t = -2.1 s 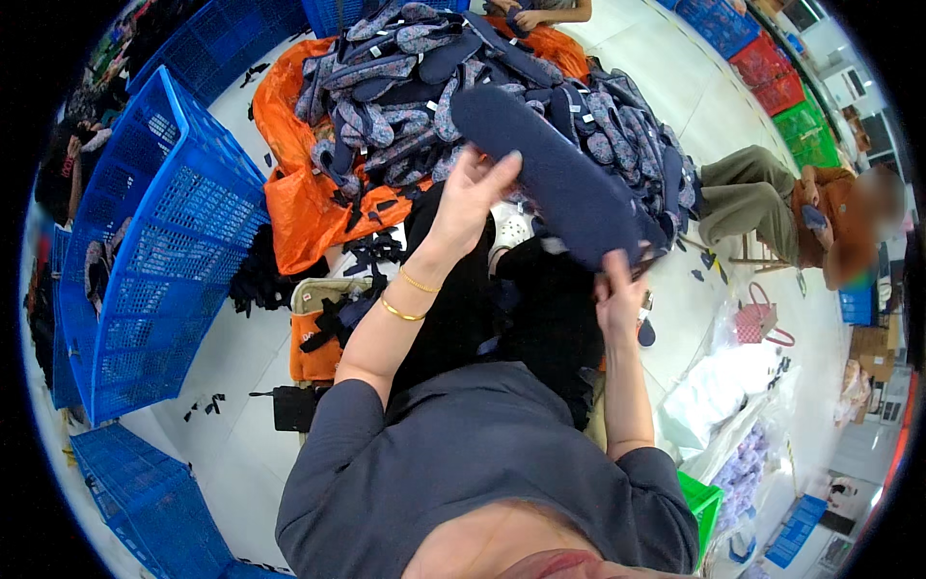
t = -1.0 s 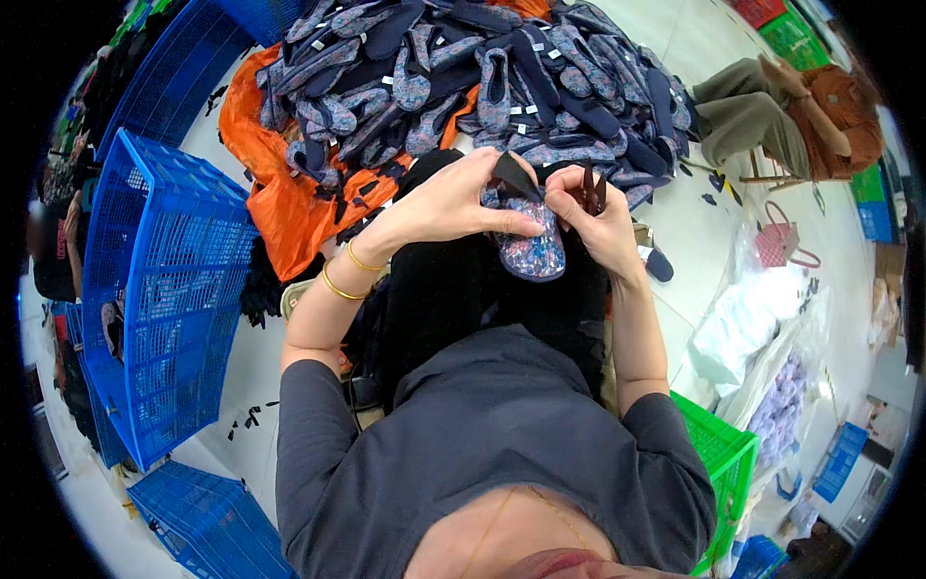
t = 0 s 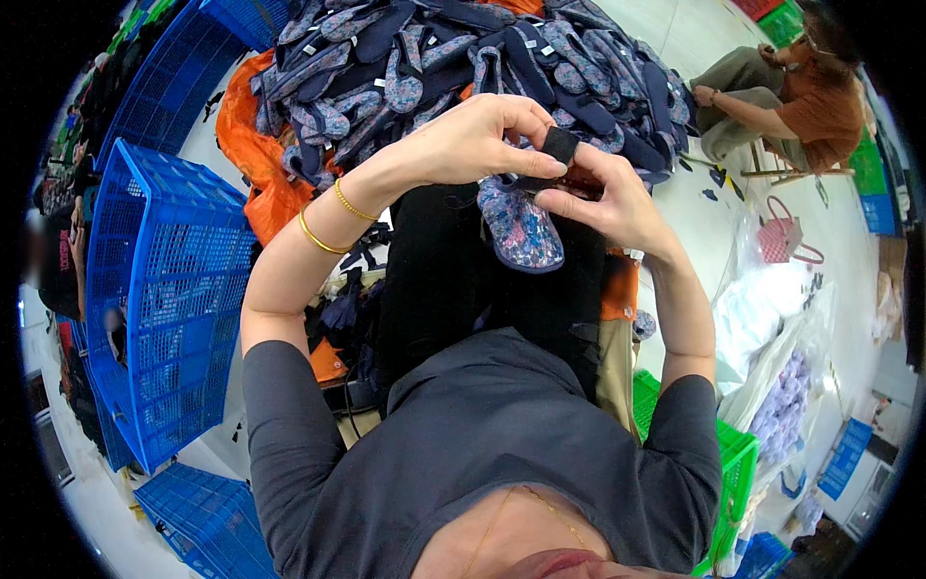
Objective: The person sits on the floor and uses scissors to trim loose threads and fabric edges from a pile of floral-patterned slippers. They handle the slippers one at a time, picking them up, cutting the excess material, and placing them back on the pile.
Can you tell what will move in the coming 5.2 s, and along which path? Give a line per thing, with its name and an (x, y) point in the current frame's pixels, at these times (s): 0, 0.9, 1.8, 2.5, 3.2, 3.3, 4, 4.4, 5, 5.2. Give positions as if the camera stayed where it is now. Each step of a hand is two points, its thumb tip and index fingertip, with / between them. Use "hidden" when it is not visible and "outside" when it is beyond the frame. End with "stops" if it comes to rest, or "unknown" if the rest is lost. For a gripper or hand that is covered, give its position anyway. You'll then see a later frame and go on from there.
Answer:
small dark thread scissors: (573, 182) (594, 188) hidden hidden hidden hidden (562, 200) (575, 189) (566, 216) (560, 216)
floral slipper with navy sole: hidden hidden hidden hidden (530, 200) (526, 205) (507, 242) (498, 235) (496, 240) (496, 244)
left hand: (549, 173)/(538, 167) (495, 190)/(498, 181) outside (351, 220)/(386, 229) (521, 231)/(532, 180) (523, 208)/(530, 171) (507, 227)/(516, 202) (501, 220)/(517, 188) (517, 189)/(520, 178) (531, 194)/(536, 184)
right hand: (543, 203)/(566, 186) (594, 192)/(587, 181) (622, 126)/(628, 129) (656, 114)/(661, 112) (580, 252)/(535, 219) (571, 255)/(534, 221) (535, 218)/(537, 194) (533, 209)/(535, 197) (547, 228)/(556, 195) (535, 226)/(548, 195)

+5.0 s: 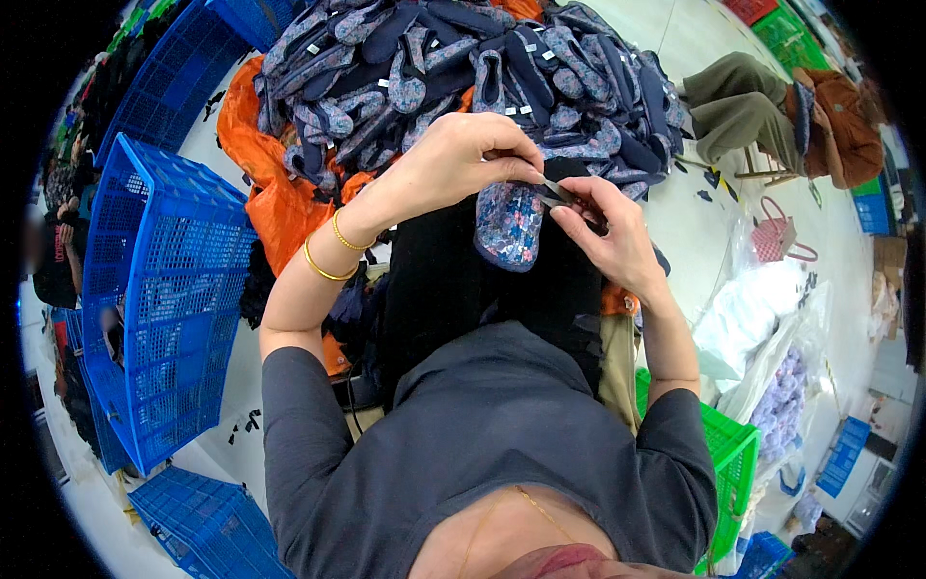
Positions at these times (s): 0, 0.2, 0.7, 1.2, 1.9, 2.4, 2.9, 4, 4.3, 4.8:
small dark thread scissors: (573, 204) (568, 204) (574, 200) (551, 257) (591, 220) (617, 157) hidden (537, 206) (568, 189) (644, 118)
floral slipper with navy sole: (508, 224) (508, 228) (509, 234) (496, 235) (507, 169) (532, 178) (497, 185) (517, 198) (523, 198) (299, 13)
left hand: (529, 176)/(531, 166) (542, 180)/(546, 171) (551, 183)/(556, 176) (456, 221)/(469, 234) (512, 202)/(500, 155) (489, 171)/(469, 132) (493, 172)/(489, 146) (532, 218)/(516, 182) (533, 218)/(518, 183) (323, 7)/(257, 5)
right hand: (555, 215)/(563, 185) (545, 212)/(556, 184) (540, 209)/(555, 192) (519, 271)/(529, 250) (541, 216)/(559, 185) (571, 154)/(583, 125) (577, 149)/(557, 144) (529, 213)/(536, 189) (543, 191)/(560, 170) (629, 112)/(626, 123)

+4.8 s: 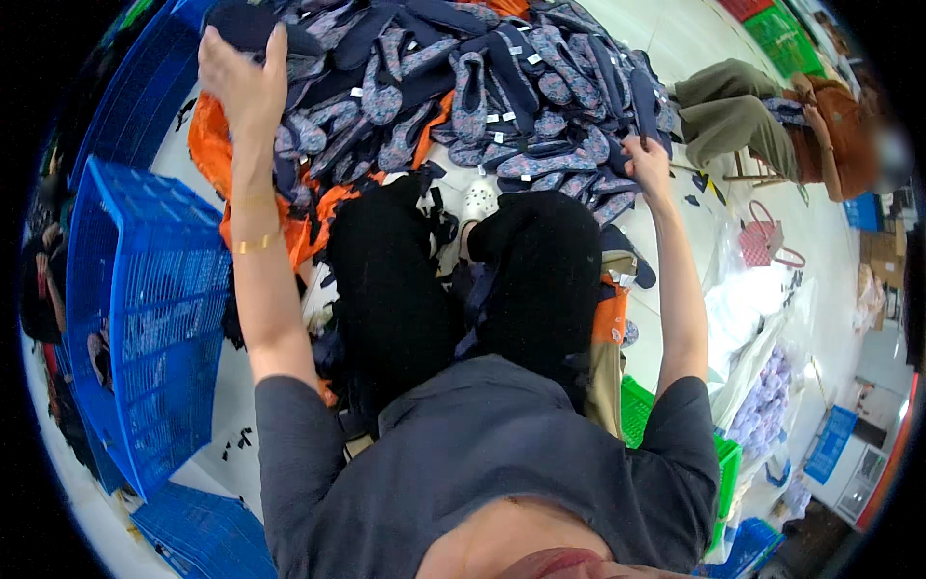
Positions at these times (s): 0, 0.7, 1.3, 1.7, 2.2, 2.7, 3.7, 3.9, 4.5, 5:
small dark thread scissors: (644, 143) (644, 187) (637, 265) (570, 259) (554, 261) (531, 258) (522, 266) (525, 264) (533, 263) (498, 268)
floral slipper with navy sole: (538, 164) (544, 169) (536, 227) (493, 270) (479, 287) (466, 285) (464, 283) (463, 282) (466, 287) (463, 292)
left hand: (287, 27)/(213, 28) (408, 150)/(410, 132) (498, 237)/(517, 219) (462, 297)/(486, 264) (482, 325)/(492, 257) (460, 300)/(474, 269) (467, 291)/(487, 262) (466, 292)/(483, 266) (457, 270)/(462, 256) (455, 271)/(463, 257)
right hand: (628, 137)/(624, 147) (588, 184)/(586, 169) (595, 242)/(599, 228) (533, 270)/(526, 231) (522, 267)/(521, 252) (487, 283)/(487, 255) (497, 280)/(503, 246) (497, 273)/(500, 249) (516, 279)/(526, 244) (490, 281)/(501, 255)

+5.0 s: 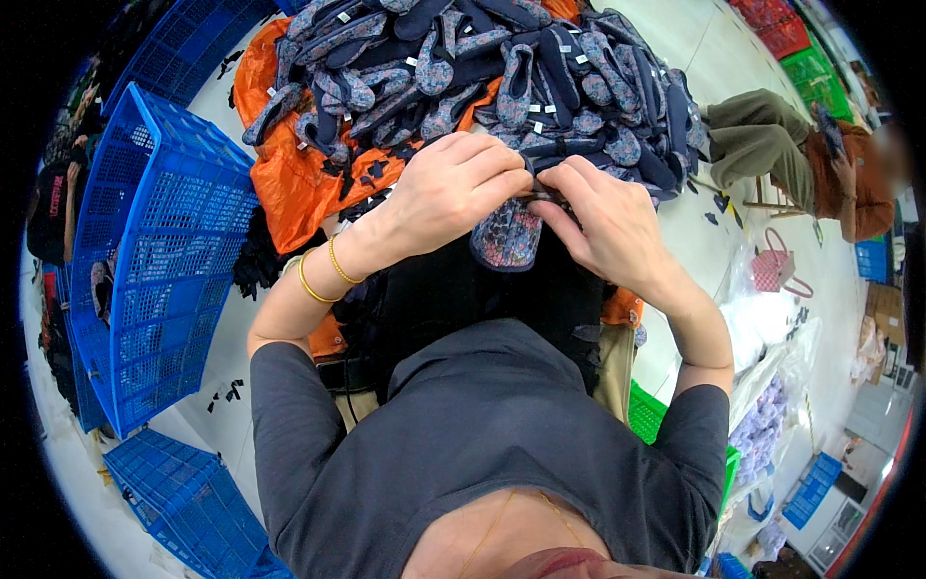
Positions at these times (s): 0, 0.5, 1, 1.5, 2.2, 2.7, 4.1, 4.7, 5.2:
small dark thread scissors: (550, 197) (555, 210) (559, 223) (514, 336) (577, 206) (595, 179) hidden (662, 160) (589, 211)
floral slipper with navy sole: (505, 232) (506, 235) (507, 222) (532, 204) (471, 229) (493, 243) hidden hidden hidden
floral slipper with navy sole: (622, 148) (622, 148) (622, 148) (622, 148) (622, 148) (622, 148) (614, 154) (565, 90) (462, 129)
left hand: (510, 195)/(521, 180) (513, 189)/(523, 176) (444, 206)/(437, 201) (531, 229)/(508, 174) (492, 230)/(500, 243) (494, 233)/(532, 256) (439, 107)/(444, 102) (547, 92)/(547, 97) (449, 147)/(467, 132)
right hand: (541, 209)/(555, 185) (537, 206)/(551, 187) (521, 232)/(531, 206) (515, 329)/(505, 314) (564, 208)/(574, 192) (575, 181)/(587, 161) (621, 157)/(628, 164) (625, 158)/(634, 142) (567, 217)/(586, 190)

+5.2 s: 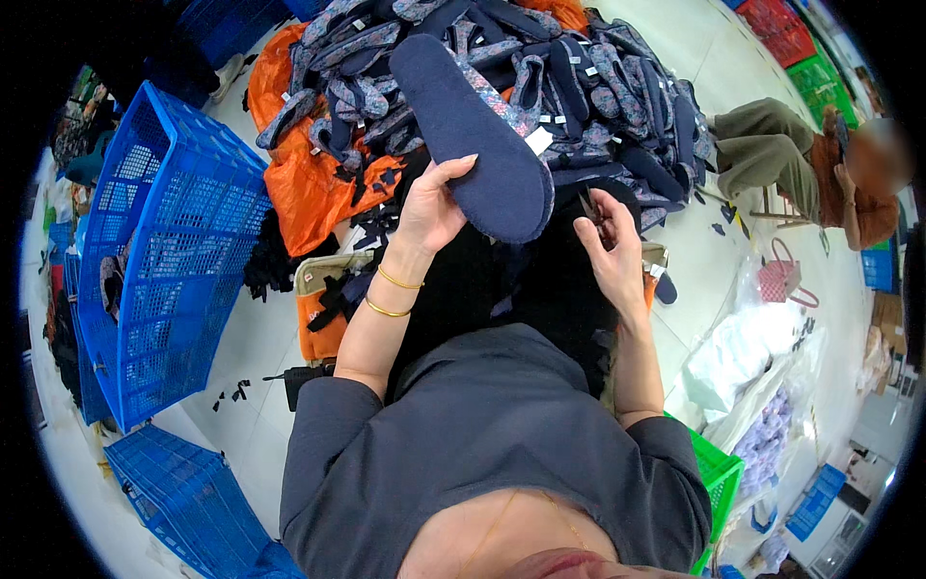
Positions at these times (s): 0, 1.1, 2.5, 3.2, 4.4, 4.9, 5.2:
small dark thread scissors: (598, 219) (577, 208) hidden (619, 212) (643, 189) (612, 210) (618, 205)
floral slipper with navy sole: (475, 138) (464, 102) (552, 202) (538, 246) (545, 238) (547, 228) (550, 230)
left hand: (463, 155)/(481, 141) (482, 104)/(475, 88) (516, 217)/(546, 173) (532, 249)/(541, 225) (550, 196)/(580, 191) (582, 186)/(587, 171) (598, 187)/(602, 171)
right hand: (576, 224)/(595, 198) (557, 219)/(583, 185) (552, 228)/(564, 196) (583, 222)/(576, 214) (624, 189)/(632, 165) (598, 221)/(601, 197) (594, 214)/(602, 190)

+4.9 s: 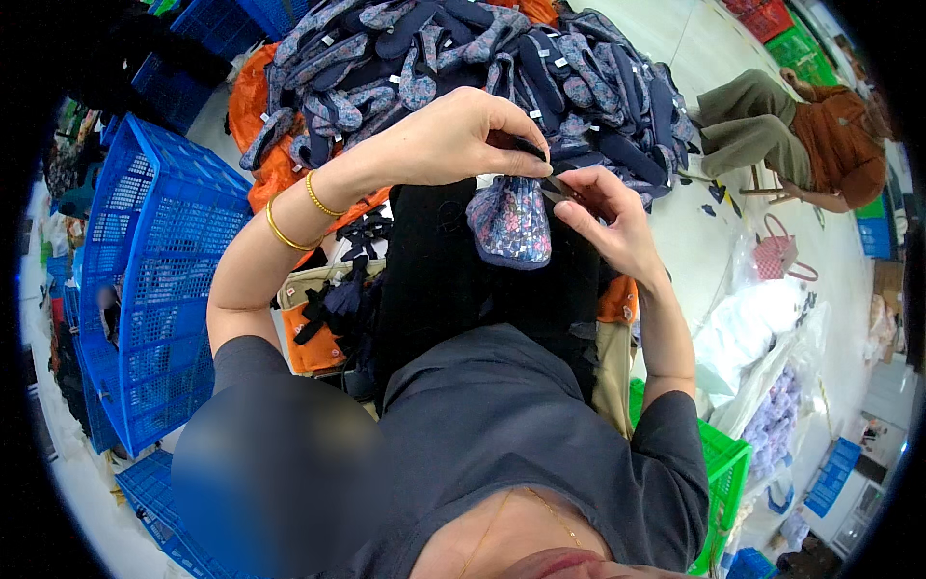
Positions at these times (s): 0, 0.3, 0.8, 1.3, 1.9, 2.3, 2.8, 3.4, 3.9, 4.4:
small dark thread scissors: (574, 195) (577, 189) (577, 192) (572, 210) (656, 141) (637, 125) (610, 106) (600, 221) (597, 194) (562, 215)
floral slipper with navy sole: (509, 221) (513, 223) (513, 233) (512, 248) outside hidden hidden hidden hidden hidden
floral slipper with navy sole: (590, 74) (590, 74) (590, 74) (590, 74) (590, 74) (589, 77) (559, 119) (518, 243) (504, 246) (502, 229)
left hand: (532, 174)/(538, 158) (548, 172)/(553, 156) (546, 169)/(556, 155) (499, 256)/(522, 204) (415, 10)/outside (464, 148)/(472, 126) (504, 111)/(512, 83) (518, 243)/(526, 203) (513, 211)/(517, 197) (525, 188)/(527, 175)
right hand: (560, 208)/(562, 184) (552, 201)/(560, 176) (544, 201)/(554, 186) (537, 237)/(539, 216) (640, 136)/(633, 138) (612, 111)/(627, 112) (589, 102)/(592, 108) (568, 211)/(569, 207) (555, 201)/(564, 180) (540, 222)/(550, 197)

